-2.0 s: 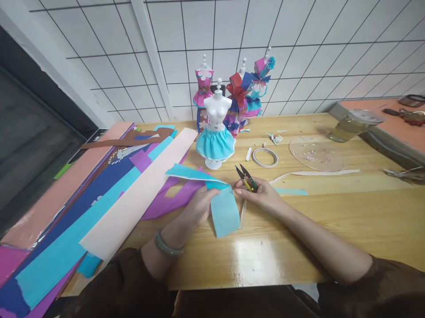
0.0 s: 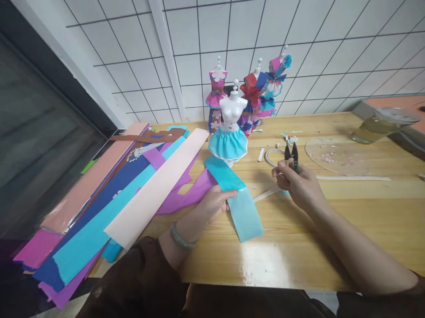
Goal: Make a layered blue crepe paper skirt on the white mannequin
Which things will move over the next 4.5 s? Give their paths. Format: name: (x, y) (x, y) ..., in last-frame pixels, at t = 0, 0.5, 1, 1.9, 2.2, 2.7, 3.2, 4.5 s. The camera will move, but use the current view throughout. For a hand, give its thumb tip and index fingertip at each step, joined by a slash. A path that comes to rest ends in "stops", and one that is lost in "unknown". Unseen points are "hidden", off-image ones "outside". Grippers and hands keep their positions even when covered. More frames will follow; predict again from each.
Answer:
yellow and black thread snips: (292, 159) (329, 155) (328, 194) (263, 183) (263, 180) (261, 180) (260, 181) (268, 177)
small light blue paper scrap: (284, 193) (284, 193) (300, 197) (236, 205) (239, 200) (240, 198) (240, 200) (244, 193)
white tape backing strip: (267, 193) (280, 192) (295, 180) stops
left hand: (242, 191)/(242, 186) (237, 185)/(240, 185) (238, 186)/(238, 184) (244, 193)/(247, 189) stops
right hand: (279, 163)/(279, 173) (306, 166)/(316, 179) (313, 205)/(335, 208) (252, 201)/(264, 197) (251, 196)/(263, 193) (250, 194)/(260, 193) (248, 196)/(258, 192) (253, 191)/(262, 190)

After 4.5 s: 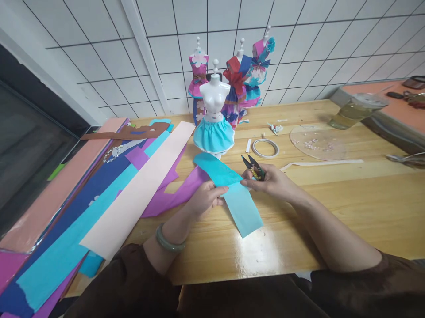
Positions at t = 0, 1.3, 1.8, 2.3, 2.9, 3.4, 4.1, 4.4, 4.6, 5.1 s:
two-tone blue crepe paper strip: (231, 187) (210, 179) (212, 179) stops
yellow and black thread snips: (255, 169) (230, 180) (231, 180) (232, 181) (232, 180) (231, 180) (231, 178) (231, 178) (231, 178) (236, 169)
small light blue paper scrap: (232, 187) (224, 169) (230, 168) (229, 171) (234, 169) (234, 168) (234, 168) (233, 168) (233, 167) (232, 164)
left hand: (233, 187)/(237, 183) (217, 175)/(215, 175) (219, 176)/(215, 175) (223, 178)/(219, 178) stops
right hand: (241, 184)/(250, 182) (235, 185)/(243, 199) (233, 185)/(242, 197) (231, 186)/(240, 191) (230, 185)/(237, 190) (231, 184)/(236, 190) (231, 184)/(238, 191) (231, 184)/(238, 191) (231, 183)/(238, 191) (238, 175)/(242, 187)

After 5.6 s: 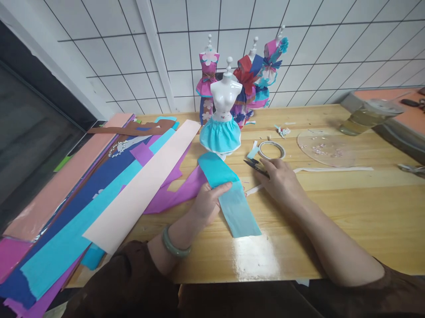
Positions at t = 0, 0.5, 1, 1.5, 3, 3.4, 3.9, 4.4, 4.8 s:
two-tone blue crepe paper strip: (229, 190) (239, 208) (242, 204) (247, 175) (235, 167) (231, 183) (229, 192) (224, 189) (222, 187)
yellow and black thread snips: (257, 167) (265, 168) (265, 168) (265, 168) (265, 168) (265, 168) (265, 168) (257, 167) (250, 181)
small light blue paper scrap: (253, 151) (253, 151) (253, 151) (253, 151) (253, 151) (253, 151) (253, 151) (255, 155) (237, 175)
left hand: (236, 183)/(234, 181) (244, 196)/(248, 196) (248, 202)/(245, 212) (237, 188)/(231, 171) (217, 168)/(226, 167) (217, 172)/(219, 173) (235, 186)/(230, 179) (229, 181)/(221, 169) (227, 178)/(218, 169)
right hand: (257, 172)/(258, 160) (244, 191)/(238, 187) (243, 196)/(237, 185) (250, 172)/(241, 171) (243, 207)/(218, 209) (261, 173)/(257, 173) (237, 190)/(234, 185) (265, 173)/(256, 165) (248, 173)/(243, 179)

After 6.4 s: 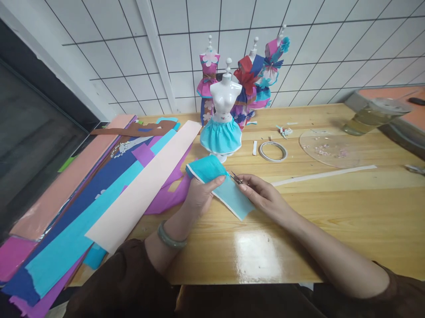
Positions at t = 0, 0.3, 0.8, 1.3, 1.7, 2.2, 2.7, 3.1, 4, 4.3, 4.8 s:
two-tone blue crepe paper strip: (221, 185) (223, 188) (224, 189) (225, 189) (225, 189) (225, 189) (226, 189) (226, 189) (223, 186) (227, 191) (228, 193)
yellow and black thread snips: (238, 179) (236, 183) (237, 182) (237, 181) (236, 180) (236, 180) (236, 178) (236, 178) (257, 164) (268, 174) (268, 174)
right hand: (240, 187)/(232, 179) (238, 188)/(230, 183) (237, 185)/(229, 181) (238, 185)/(230, 183) (238, 185)/(230, 183) (238, 185)/(231, 182) (238, 185)/(231, 182) (240, 183)/(232, 181) (263, 169)/(257, 157) (242, 182)/(237, 185) (239, 188)/(237, 192)

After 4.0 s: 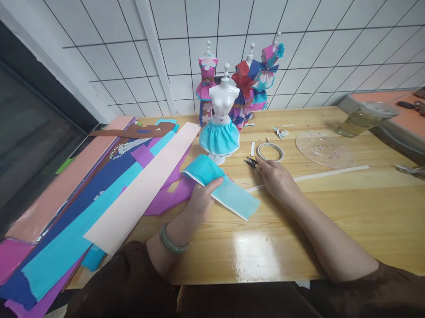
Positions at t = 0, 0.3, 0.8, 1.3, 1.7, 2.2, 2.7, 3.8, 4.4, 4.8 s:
two-tone blue crepe paper strip: (222, 186) (225, 191) (227, 193) (235, 196) (234, 200) (250, 200) (246, 209) (245, 210) (249, 189) (251, 182)
yellow and black thread snips: (254, 164) (263, 172) stops
left hand: (226, 177)/(220, 172) (229, 183)/(223, 175) (229, 181)/(223, 175) (230, 181)/(230, 176) (214, 170)/(213, 163) (209, 167)/(208, 162) (217, 171)/(215, 167) (220, 173)/(220, 168) (212, 170)/(210, 165) (215, 173)/(214, 168)
right hand: (260, 170)/(254, 158) (240, 181)/(235, 185) (237, 188)/(235, 192) (242, 182)/(240, 190) (247, 204)/(243, 203) (261, 206)/(252, 201) (258, 169)/(257, 170) (239, 199)/(234, 195) (253, 191)/(243, 181) (264, 184)/(255, 168)

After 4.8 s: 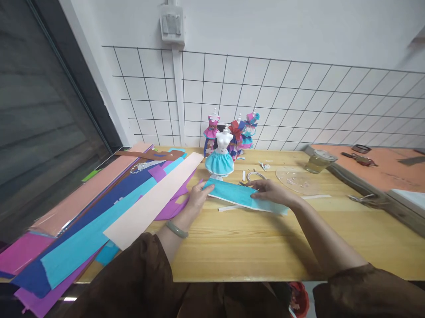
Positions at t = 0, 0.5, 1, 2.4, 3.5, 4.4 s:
two-tone blue crepe paper strip: (242, 195) (246, 197) (250, 203) (251, 207) (270, 199) (253, 227)
white mannequin with blue skirt: (221, 152) (221, 152) (221, 152) (220, 156) (232, 164) (234, 165)
left hand: (216, 186)/(215, 184) (217, 186)/(217, 185) (221, 189)/(219, 184) (226, 154)/(218, 148) (237, 161)/(234, 154) (237, 157)/(232, 164)
right hand: (251, 197)/(245, 187) (254, 192)/(248, 188) (247, 190)/(240, 191) (250, 194)/(245, 196) (261, 182)/(255, 184) (236, 221)/(231, 221)

